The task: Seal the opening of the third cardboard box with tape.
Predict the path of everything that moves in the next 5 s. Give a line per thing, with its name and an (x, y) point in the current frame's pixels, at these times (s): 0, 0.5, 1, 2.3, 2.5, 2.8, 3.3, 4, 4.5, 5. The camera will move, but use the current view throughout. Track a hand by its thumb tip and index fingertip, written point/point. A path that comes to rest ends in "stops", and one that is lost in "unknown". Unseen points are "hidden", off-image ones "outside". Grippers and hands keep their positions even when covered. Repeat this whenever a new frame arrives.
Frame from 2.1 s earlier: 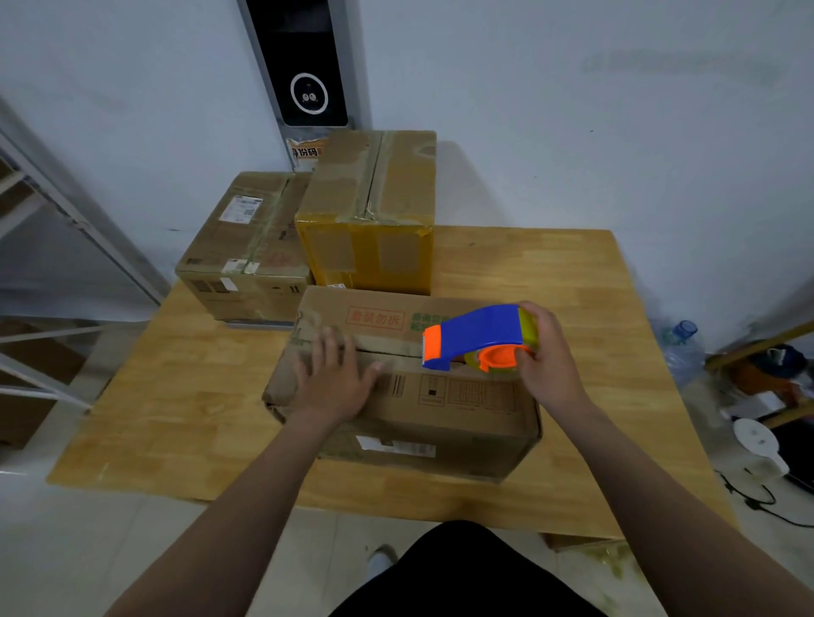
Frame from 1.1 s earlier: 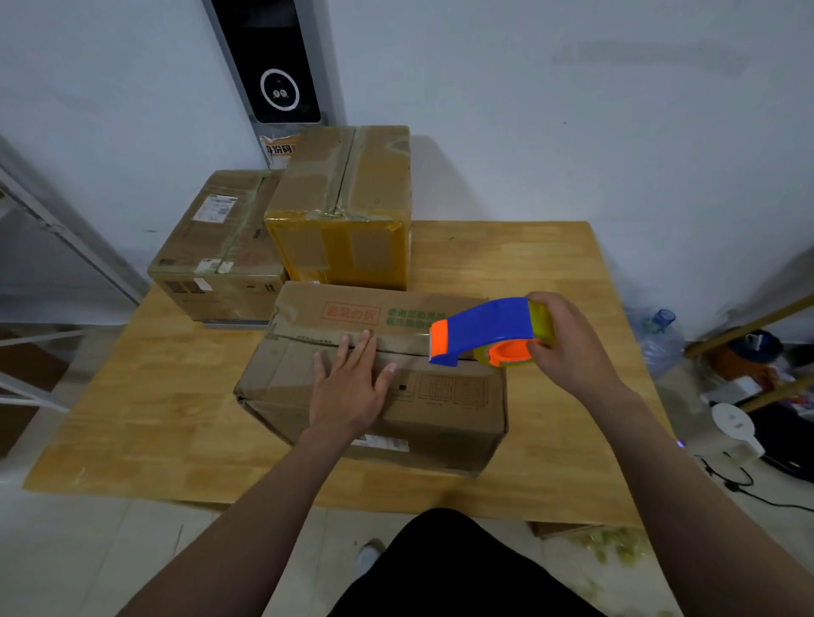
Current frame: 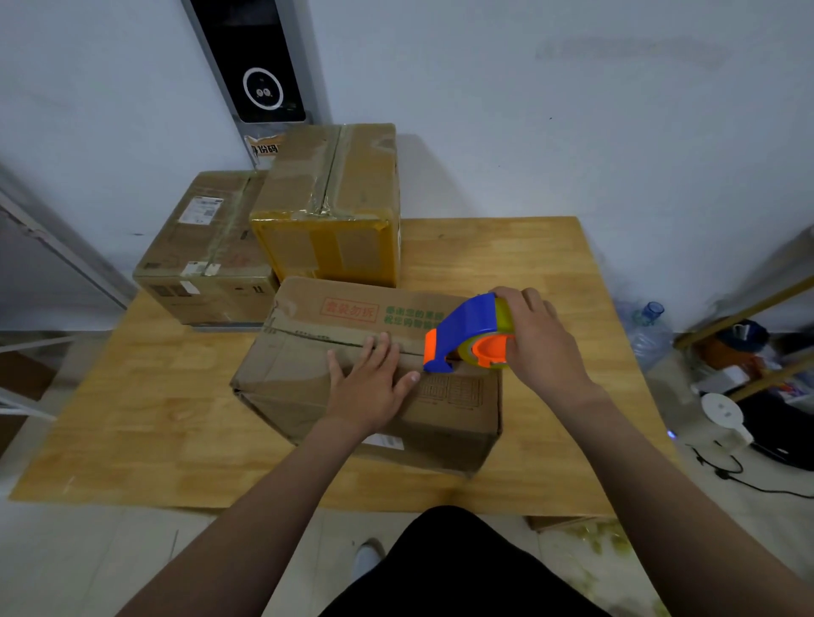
blue and orange tape dispenser: (471, 333) (467, 334) (492, 335) (562, 339) (563, 337) (562, 345) (560, 351) (625, 363) (597, 368) (594, 366)
left hand: (415, 369)/(393, 338) (411, 370)/(389, 337) (425, 373)/(393, 339) (494, 381)/(447, 334) (492, 378)/(450, 334) (493, 377)/(458, 333) (494, 377)/(477, 335) (495, 371)/(481, 335) (485, 382)/(521, 365) (486, 380)/(520, 364)
right hand: (514, 339)/(496, 294) (512, 340)/(495, 296) (532, 352)/(529, 305) (608, 357)/(593, 317) (612, 354)/(599, 311) (609, 362)/(598, 321) (605, 372)/(594, 329) (655, 381)/(634, 324) (633, 362)/(590, 317) (627, 361)/(587, 312)

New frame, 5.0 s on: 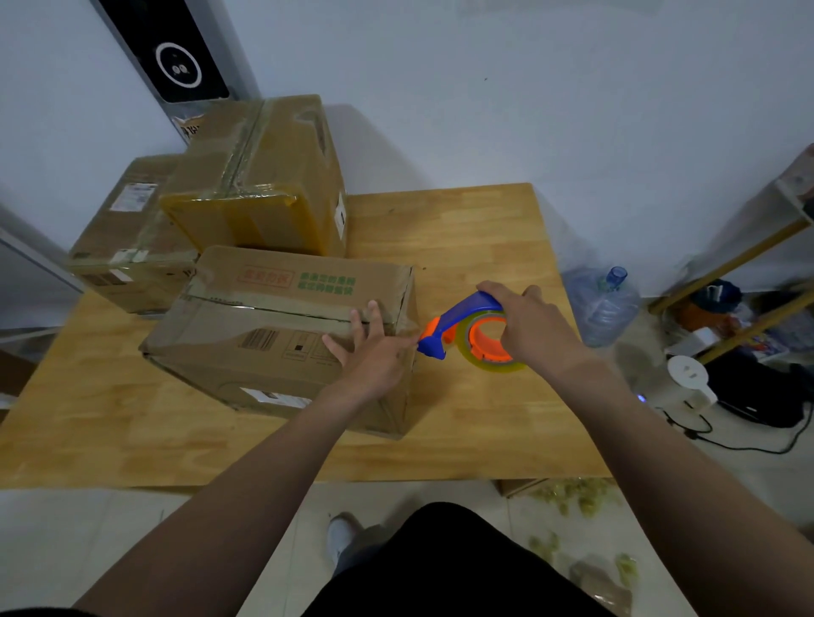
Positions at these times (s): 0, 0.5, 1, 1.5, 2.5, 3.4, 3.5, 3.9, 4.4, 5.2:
cardboard box with red and green print: (289, 336) (289, 336) (289, 336) (289, 336) (289, 336) (292, 338) (292, 339) (293, 337) (297, 335) (275, 355)
blue and orange tape dispenser: (476, 331) (482, 379) (475, 401) (464, 393) (460, 401) stops
left hand: (390, 351)/(425, 333) (385, 354)/(433, 334) (381, 352)/(382, 292) (397, 350)/(373, 299) (392, 348)/(385, 308) (293, 335)/(298, 313) (270, 329)/(274, 309) (241, 326)/(256, 308) (218, 314)/(191, 272) (358, 435)/(348, 387)
right hand: (519, 324)/(482, 277) (509, 367)/(483, 335) (503, 396)/(495, 380) (462, 360)/(462, 349) (403, 320)/(412, 337) (322, 313)/(332, 322) (311, 324)/(321, 319) (289, 326)/(317, 312) (338, 331)/(387, 299) (362, 394)/(375, 387)

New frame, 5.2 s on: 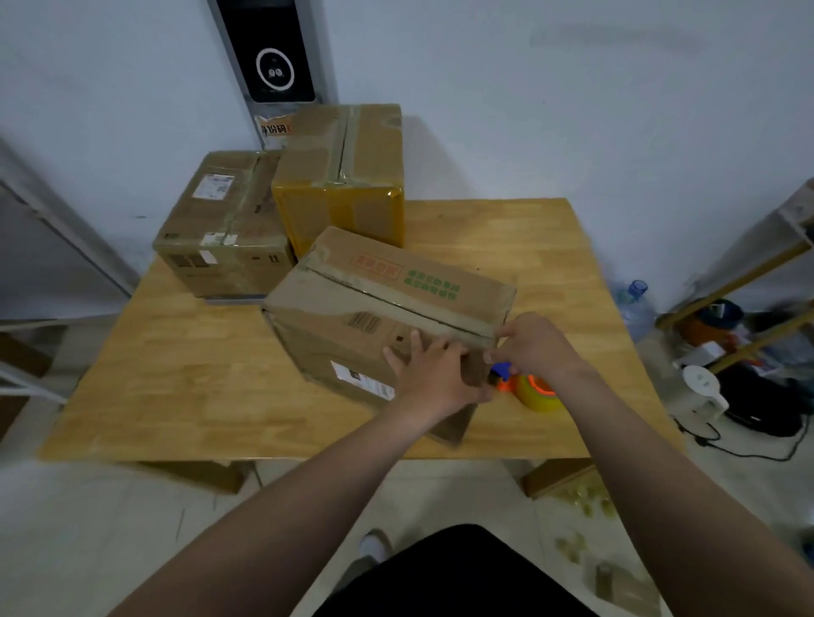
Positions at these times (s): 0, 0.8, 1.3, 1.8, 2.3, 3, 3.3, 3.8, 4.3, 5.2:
cardboard box with red and green print: (388, 328) (429, 365) (470, 351) (479, 283) (478, 227) (476, 243) stops
blue and orange tape dispenser: (528, 385) (528, 385) (528, 385) (528, 385) (528, 385) (548, 338) (544, 252) (554, 138) (569, 128) (543, 189)
left hand: (492, 392)/(468, 355) (447, 460)/(433, 396) (446, 427)/(463, 382) (458, 337)/(472, 305) (495, 257)/(501, 248) (475, 251)/(462, 225) (453, 204)/(454, 205) (471, 113)/(488, 152) (494, 94)/(499, 136) (466, 207)/(477, 210)
right hand: (486, 360)/(493, 355) (492, 406)/(497, 355) (510, 405)/(533, 363) (504, 320)/(524, 296) (554, 360)/(542, 349) (571, 338)/(548, 316) (573, 275)/(553, 224) (581, 159)/(572, 92) (584, 151)/(592, 81) (567, 202)/(568, 139)

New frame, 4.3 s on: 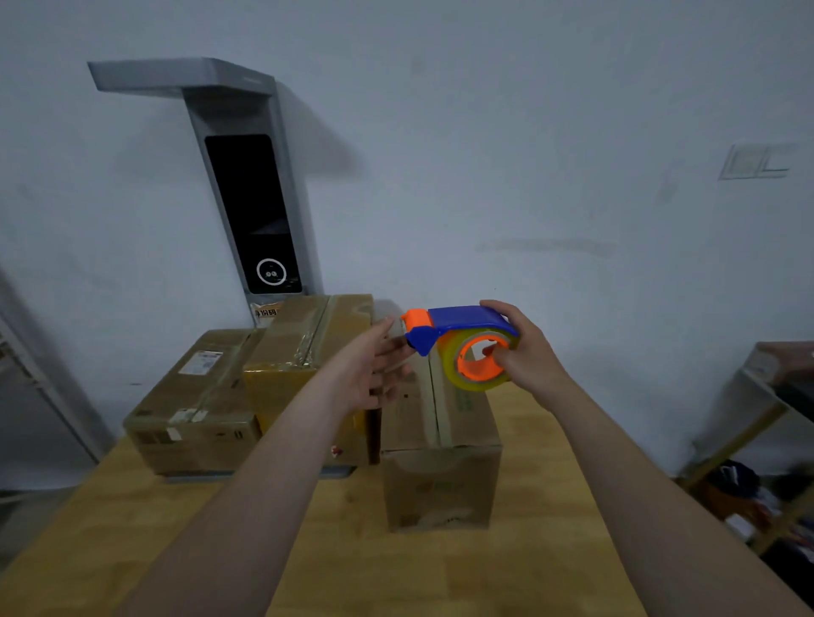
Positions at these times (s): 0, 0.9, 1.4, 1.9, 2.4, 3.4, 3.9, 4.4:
blue and orange tape dispenser: (466, 343) (465, 385) (517, 413) (511, 425) (504, 436) (495, 438) stops
left hand: (402, 319)/(414, 346) (405, 394)/(415, 397) (360, 427)/(367, 439) (369, 441)/(379, 454) (361, 436)/(366, 447) (366, 440)/(372, 450) (390, 421)/(369, 423) (423, 428)/(372, 417)
right hand: (492, 354)/(483, 306) (496, 390)/(485, 340) (552, 418)/(538, 378) (541, 432)/(531, 391) (535, 443)/(521, 400) (524, 442)/(514, 405) stops

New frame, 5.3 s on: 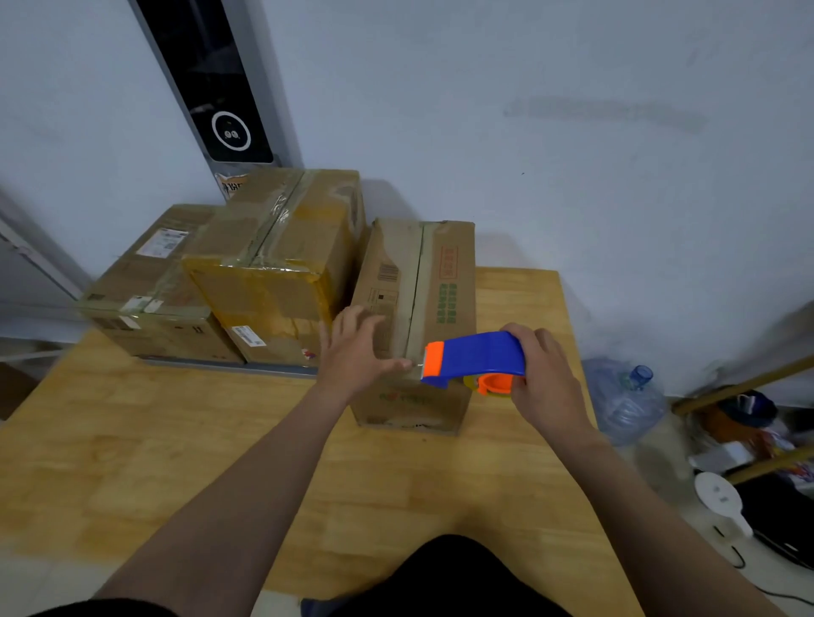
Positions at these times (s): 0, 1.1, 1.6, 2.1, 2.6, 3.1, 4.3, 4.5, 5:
blue and orange tape dispenser: (477, 361) (526, 361) (524, 358) (523, 357) (516, 350) (509, 348) (547, 347) (542, 352) (529, 349)
left hand: (411, 359)/(382, 315) (420, 362)/(400, 309) (424, 360)/(401, 308) (454, 361)/(410, 308) (459, 345)/(422, 301) (450, 343)/(423, 297) (451, 348)/(459, 315) (484, 338)/(479, 320) (491, 354)/(478, 332)
right hand: (509, 375)/(503, 332) (571, 376)/(553, 327) (565, 369)/(552, 329) (564, 369)/(554, 331) (553, 359)/(547, 321) (540, 362)/(531, 315) (584, 355)/(573, 308) (575, 360)/(565, 314) (566, 340)/(535, 310)

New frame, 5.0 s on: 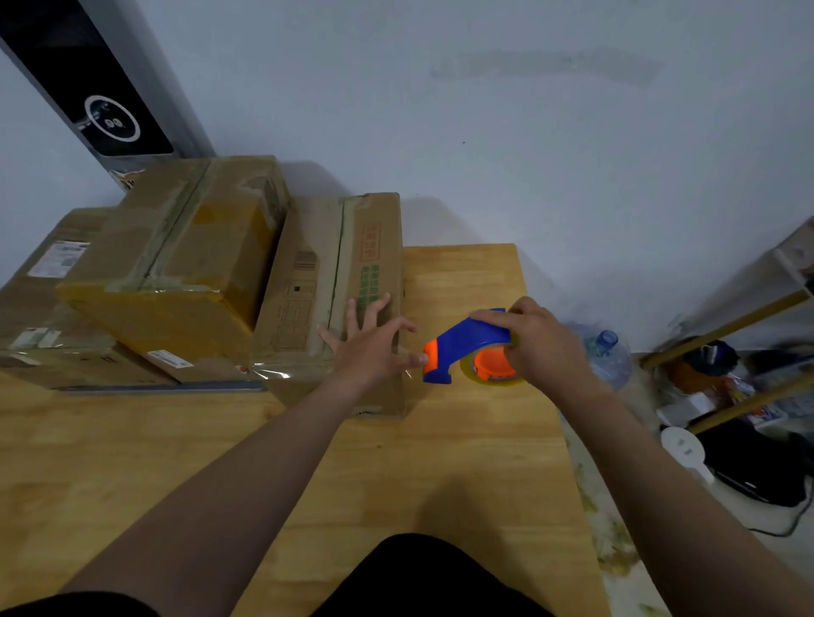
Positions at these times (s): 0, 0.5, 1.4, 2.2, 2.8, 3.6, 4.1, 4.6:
cardboard box with red and green print: (333, 303) (333, 303) (333, 303) (333, 303) (327, 305) (333, 292) (333, 328) (321, 360)
blue and orange tape dispenser: (474, 347) (479, 384) (454, 439) stops
left hand: (429, 363)/(416, 337) (435, 367)/(416, 327) (390, 318)/(391, 293) (294, 382)/(296, 347) (294, 350)/(288, 339) (303, 332)/(270, 321) (266, 360)/(265, 363) (308, 436)/(311, 379)
right hand: (507, 341)/(471, 311) (501, 361)/(467, 344) (470, 405)/(455, 385) (322, 382)/(334, 348) (358, 350)/(397, 328) (342, 329)/(398, 313) (364, 361)/(415, 344) (300, 422)/(315, 375)

